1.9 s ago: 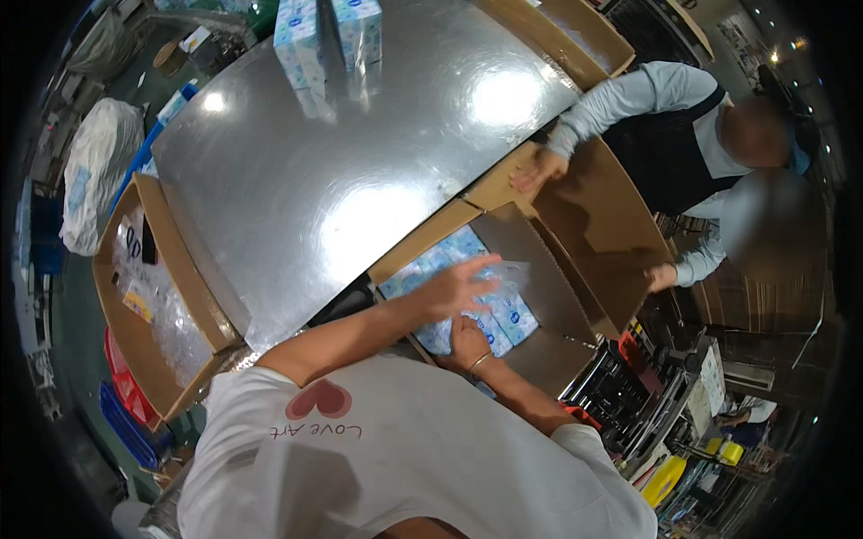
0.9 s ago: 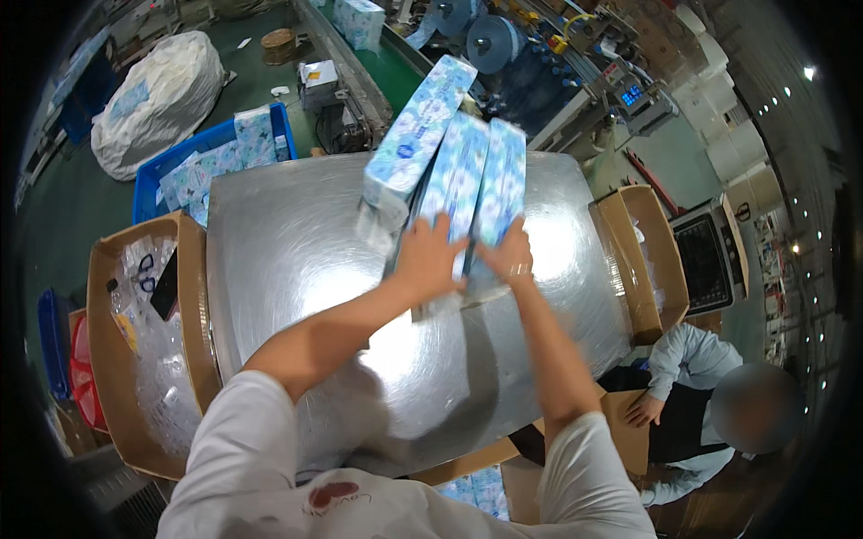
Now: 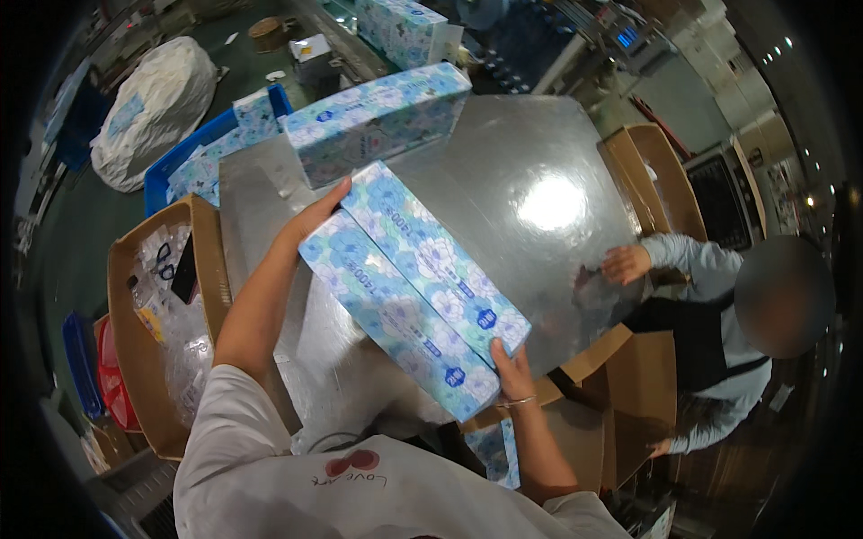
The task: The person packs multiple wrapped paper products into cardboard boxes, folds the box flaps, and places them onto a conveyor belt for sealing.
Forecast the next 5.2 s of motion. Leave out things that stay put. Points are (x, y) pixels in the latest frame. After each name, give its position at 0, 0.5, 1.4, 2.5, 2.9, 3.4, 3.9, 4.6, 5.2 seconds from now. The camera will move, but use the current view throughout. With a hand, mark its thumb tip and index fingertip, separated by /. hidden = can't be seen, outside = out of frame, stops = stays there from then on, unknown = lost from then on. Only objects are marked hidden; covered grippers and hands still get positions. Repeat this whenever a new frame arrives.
brown cardboard box: (533, 445) (533, 445) (533, 445) (533, 445) (533, 445) (525, 475) (543, 491) (567, 509) (616, 533)
blue floral tissue pack: (394, 323) (420, 402) (569, 486) (492, 429) (584, 490) (558, 505) (558, 505) hidden hidden
blue floral tissue pack: (438, 260) (424, 327) (544, 425) (530, 448) (530, 448) (530, 448) (530, 448) hidden hidden
left hand: (344, 185)/(356, 195) (334, 271)/(350, 266) (609, 409)/(586, 402) (521, 324)/(490, 334) (609, 470)/(615, 441) (524, 399)/(509, 358) (465, 507)/(497, 486) (515, 468)/(519, 441) (585, 490)/(595, 473)
right hand: (498, 341)/(502, 324) (506, 395)/(502, 377) (542, 481)/(581, 470) (475, 472)/(526, 444) (561, 510)/(607, 491) (534, 504)/(555, 490) (518, 491)/(538, 484) (568, 492)/(577, 494) (588, 510)/(598, 514)

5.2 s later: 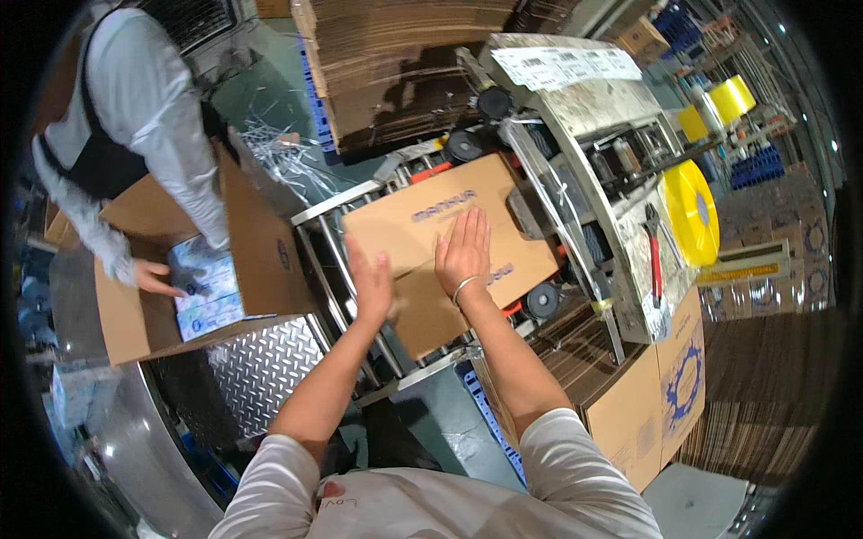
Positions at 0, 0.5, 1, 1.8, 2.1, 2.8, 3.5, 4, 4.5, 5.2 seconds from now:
brown cardboard box: (448, 253) (354, 331) (354, 331) (354, 331) hidden hidden hidden hidden hidden hidden
brown cardboard box: (651, 398) (651, 398) (651, 398) (651, 398) (651, 398) (656, 438) (658, 367) (583, 391) (425, 410) (346, 393)
left hand: (381, 257)/(352, 237) (294, 400)/(296, 390) (174, 410)/(152, 407) (174, 414)/(148, 404) (175, 412)/(147, 400) (178, 407)/(149, 392) (178, 414)/(150, 404) stops
right hand: (442, 239)/(467, 212) (431, 403)/(436, 402) (339, 391)/(341, 394) (230, 468)/(226, 450) (384, 459)/(394, 446) (596, 400)/(614, 386) (671, 435)/(680, 433) unknown

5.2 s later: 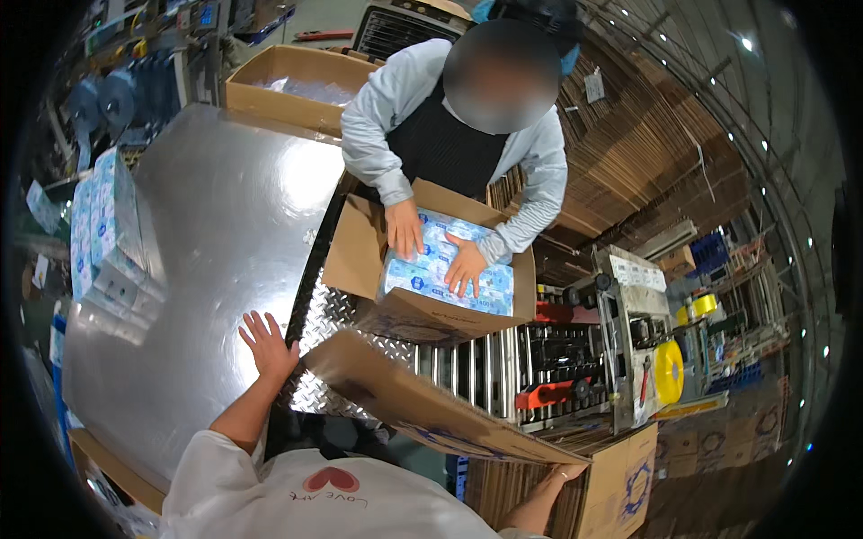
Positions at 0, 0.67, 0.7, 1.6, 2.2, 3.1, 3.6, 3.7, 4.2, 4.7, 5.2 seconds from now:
brown cardboard box: (431, 411) (437, 427) (436, 425) (427, 447) (414, 453) (424, 441) (445, 468) (457, 458) (436, 432) (454, 433) (476, 426)
left hand: (296, 344)/(265, 315) (298, 343)/(270, 312) (297, 343)/(269, 313) (296, 338)/(272, 312) (288, 374)/(306, 365) (261, 320)/(276, 309) (292, 386)/(294, 385) (291, 370)/(291, 370) (307, 359)/(285, 314) (328, 336)/(305, 319) (422, 319)/(410, 307)
right hand: (593, 459)/(584, 448) (594, 478)/(577, 477) (593, 477)/(577, 477) (572, 487)/(554, 487) (568, 490)/(550, 486) (569, 493)/(550, 494) (595, 471)/(574, 471) (598, 458)/(577, 454) (587, 426)/(586, 417) (584, 435)/(589, 423) (555, 455)/(558, 455)

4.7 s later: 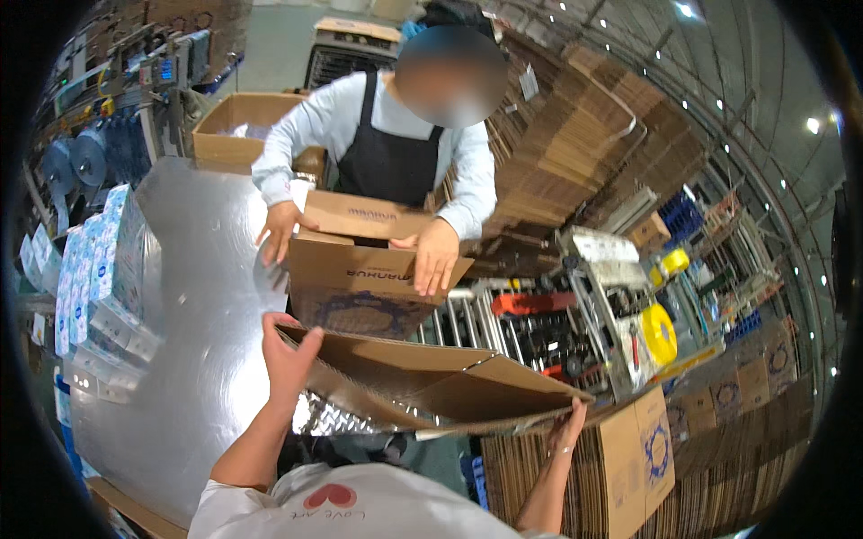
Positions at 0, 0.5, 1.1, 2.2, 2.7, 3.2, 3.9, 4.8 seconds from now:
brown cardboard box: (431, 384) (453, 375) (434, 395) (408, 387) (374, 393) (405, 375) (409, 393) (329, 396)
left hand: (314, 333)/(292, 322) (392, 311)/(381, 305) (404, 478)/(403, 458) (347, 365)/(318, 338) (269, 365)/(275, 378) (368, 381)/(343, 337) (338, 403)/(330, 388) (96, 283)/(82, 274)
right hand: (573, 400)/(577, 390) (549, 423)/(553, 423) (461, 459)/(449, 453) (485, 356)/(480, 354) (489, 390)/(475, 396) (382, 413)/(383, 392) (489, 374)/(486, 372) (236, 320)/(225, 295)

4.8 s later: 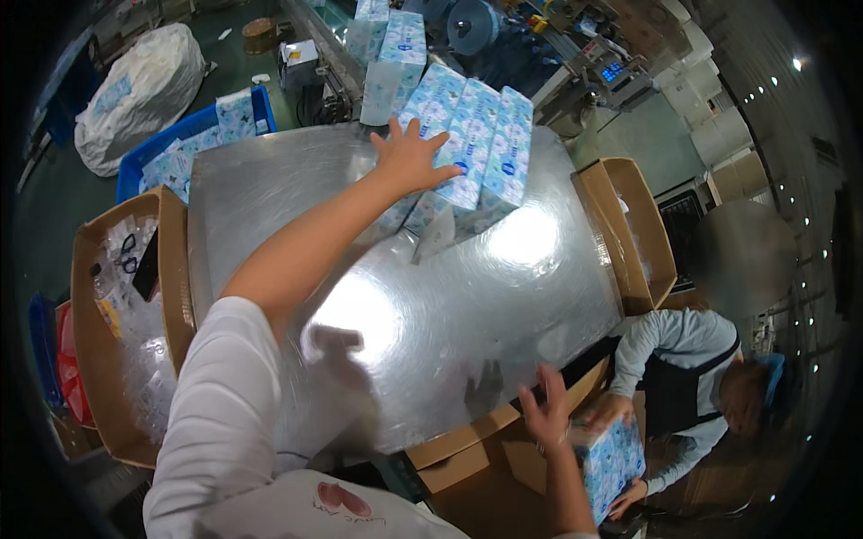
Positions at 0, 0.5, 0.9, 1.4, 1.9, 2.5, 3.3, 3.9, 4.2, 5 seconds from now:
bundle of three blue tissue packs: (465, 148) (445, 171) (421, 325) (427, 340) (583, 502) (476, 494) (449, 470) (452, 455) stops
left hand: (453, 175)/(443, 138) (417, 219)/(421, 188) (365, 301)/(333, 243) (341, 301)/(353, 299) outside/(405, 516) (428, 502)/(447, 469) (439, 414)/(445, 405) (208, 284)/(204, 275) (189, 352)/(189, 360) (174, 344)/(173, 342)
right hand: (525, 391)/(541, 366) (498, 238)/(498, 235) (492, 312)/(487, 305) (500, 347)/(475, 333) outside/(627, 527) (476, 510)/(490, 489) (427, 495)/(467, 472) (424, 431)/(428, 422) (421, 438)/(427, 434) (440, 467)/(450, 458)

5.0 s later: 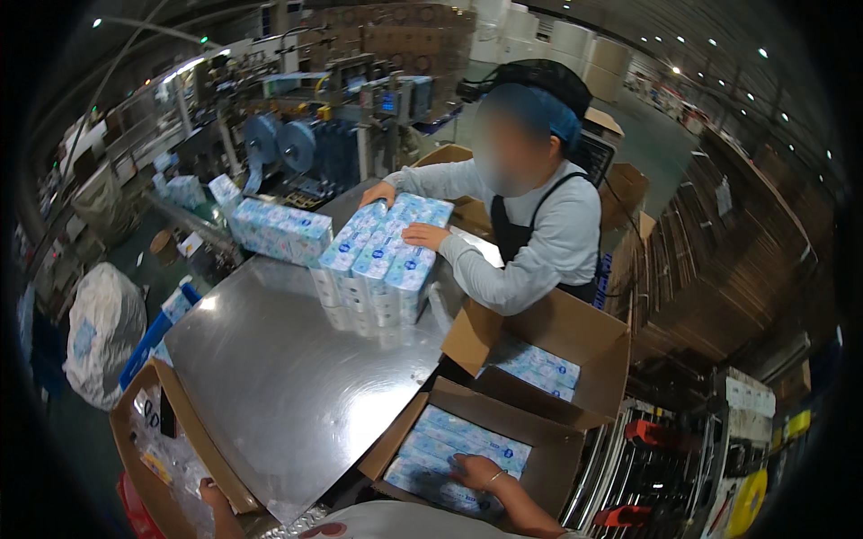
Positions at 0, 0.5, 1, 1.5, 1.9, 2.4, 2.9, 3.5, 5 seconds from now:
blue floral tissue pack: (280, 230) (280, 230) (280, 230) (301, 244) (302, 263) (329, 314) (434, 320) (470, 456) (471, 476)
blue floral tissue pack: (225, 193) (225, 193) (225, 193) (256, 238) (271, 259) (247, 392) (281, 302) (437, 493) (443, 501)
blue floral tissue pack: (186, 191) (186, 191) (186, 191) (186, 191) (186, 191) (186, 191) (186, 191) (186, 191) (504, 417)
small clear plastic bag: hidden (188, 419) (464, 456) (436, 447) hidden hidden hidden hidden hidden
left hand: (212, 483)/(211, 481) (185, 416)/(179, 407) (433, 480)/(429, 466) (291, 278)/(276, 258) (274, 316)/(257, 293) (272, 439)/(236, 395) (287, 401)/(289, 374) (395, 479)/(408, 477) (511, 426)/(497, 389)
right hand: (449, 475)/(457, 464) (454, 468)/(459, 447) (472, 464)/(480, 445) (444, 458)/(453, 439) (356, 370)/(357, 351) (334, 364)/(331, 349) (460, 331)/(467, 301) (472, 493)/(485, 466) (506, 503)/(532, 488)

